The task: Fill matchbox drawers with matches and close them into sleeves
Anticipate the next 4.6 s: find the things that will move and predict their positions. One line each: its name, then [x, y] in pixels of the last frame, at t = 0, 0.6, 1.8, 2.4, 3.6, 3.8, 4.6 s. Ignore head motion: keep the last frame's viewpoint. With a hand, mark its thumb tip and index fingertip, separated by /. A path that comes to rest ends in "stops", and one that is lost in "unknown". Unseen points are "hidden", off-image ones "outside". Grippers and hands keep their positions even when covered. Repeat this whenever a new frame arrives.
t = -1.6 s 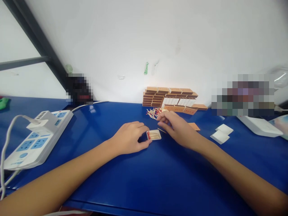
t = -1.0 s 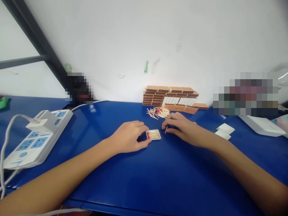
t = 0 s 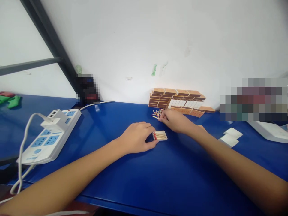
right hand: [160, 119]/[163, 122] [168, 133]/[169, 136] [167, 127]/[167, 129] [157, 114]/[157, 116] [162, 133]/[163, 134] [163, 123]/[164, 123] [163, 137]/[164, 140]

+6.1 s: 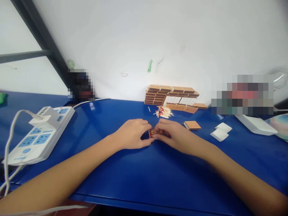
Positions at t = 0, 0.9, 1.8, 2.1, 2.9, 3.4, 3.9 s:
right hand: [156, 134]/[158, 137] [162, 129]/[163, 132] [157, 132]/[159, 133] [156, 134]/[157, 136] [160, 132]/[159, 133] [160, 115]/[160, 118] [152, 108]/[152, 111]

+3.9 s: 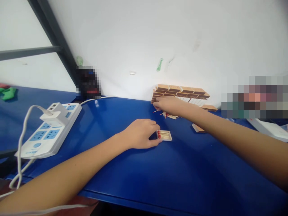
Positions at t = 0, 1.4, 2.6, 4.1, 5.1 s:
white matchbox drawer full of matches: [164, 136] [162, 135] [163, 135] [165, 131] [168, 127]
brown matchbox sleeve: [198, 128] [198, 128] [198, 128] [199, 124] [180, 127]
left hand: [161, 141]/[157, 135] [161, 140]/[155, 134] [161, 140]/[157, 134] [163, 136]/[159, 130] [164, 132]/[165, 124]
right hand: [159, 108]/[159, 111] [166, 131]/[169, 133] [169, 110]/[168, 110] [199, 129]/[197, 123] [183, 132]/[180, 124]

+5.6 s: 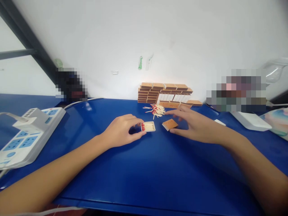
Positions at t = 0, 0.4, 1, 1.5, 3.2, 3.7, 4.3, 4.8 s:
white matchbox drawer full of matches: [148, 127] [147, 127] [146, 121] [146, 123] hidden hidden hidden hidden
brown matchbox sleeve: [170, 125] [160, 126] [160, 121] [158, 123] [148, 82] stops
white matchbox drawer: [220, 123] [220, 123] [220, 123] [220, 123] [220, 123] [220, 123] [206, 117] [144, 136]
left hand: [144, 133]/[145, 125] [143, 133]/[145, 124] [145, 124]/[143, 116] [146, 127]/[146, 120] [137, 124]/[138, 120] [140, 129]/[140, 126] [142, 132]/[142, 129] [146, 145]/[146, 132]
right hand: [169, 129]/[164, 116] [162, 132]/[158, 123] [161, 127]/[158, 117] [157, 129]/[154, 117] [193, 104]/[192, 102] [196, 105]/[194, 105] [208, 116]/[213, 120] [169, 118]/[175, 125]

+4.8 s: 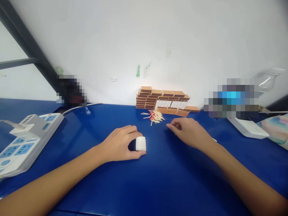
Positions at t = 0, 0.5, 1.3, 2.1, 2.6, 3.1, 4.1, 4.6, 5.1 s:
white matchbox drawer: [141, 144] [143, 141] [145, 142] [146, 140] [145, 140] [145, 141] [145, 143] [146, 142] [145, 144]
small bunch of red-tipped matches: hidden hidden hidden [160, 119] [148, 139] [148, 140] [144, 142] [144, 145] [144, 145]
left hand: [144, 152]/[144, 138] [147, 154]/[148, 137] [143, 147]/[147, 134] [144, 147]/[143, 135] [144, 147]/[144, 140] [144, 148]/[144, 140] [146, 149]/[145, 141] stops
right hand: [168, 125]/[174, 132] [186, 115]/[191, 114] [170, 115]/[174, 118] [164, 119]/[165, 122] [153, 140]/[153, 142] [153, 140]/[153, 142] [152, 141]/[152, 144] [160, 122]/[162, 124] [157, 122]/[159, 121]

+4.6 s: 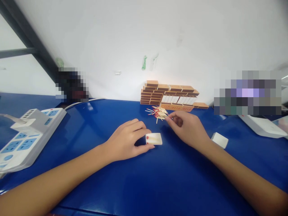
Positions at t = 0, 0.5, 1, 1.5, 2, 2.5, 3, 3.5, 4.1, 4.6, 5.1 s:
small bunch of red-tipped matches: hidden hidden hidden hidden hidden hidden hidden [165, 129] [167, 130] [168, 132] [158, 138]
right hand: [167, 118]/[168, 120] [163, 118]/[165, 117] [162, 120]/[164, 120] [164, 124]/[165, 122] [165, 127]/[167, 125] [173, 126]/[175, 129] [165, 129]/[166, 126] [167, 129]/[172, 131] [168, 129]/[172, 132] [169, 131]/[173, 135] [162, 137]/[164, 139]

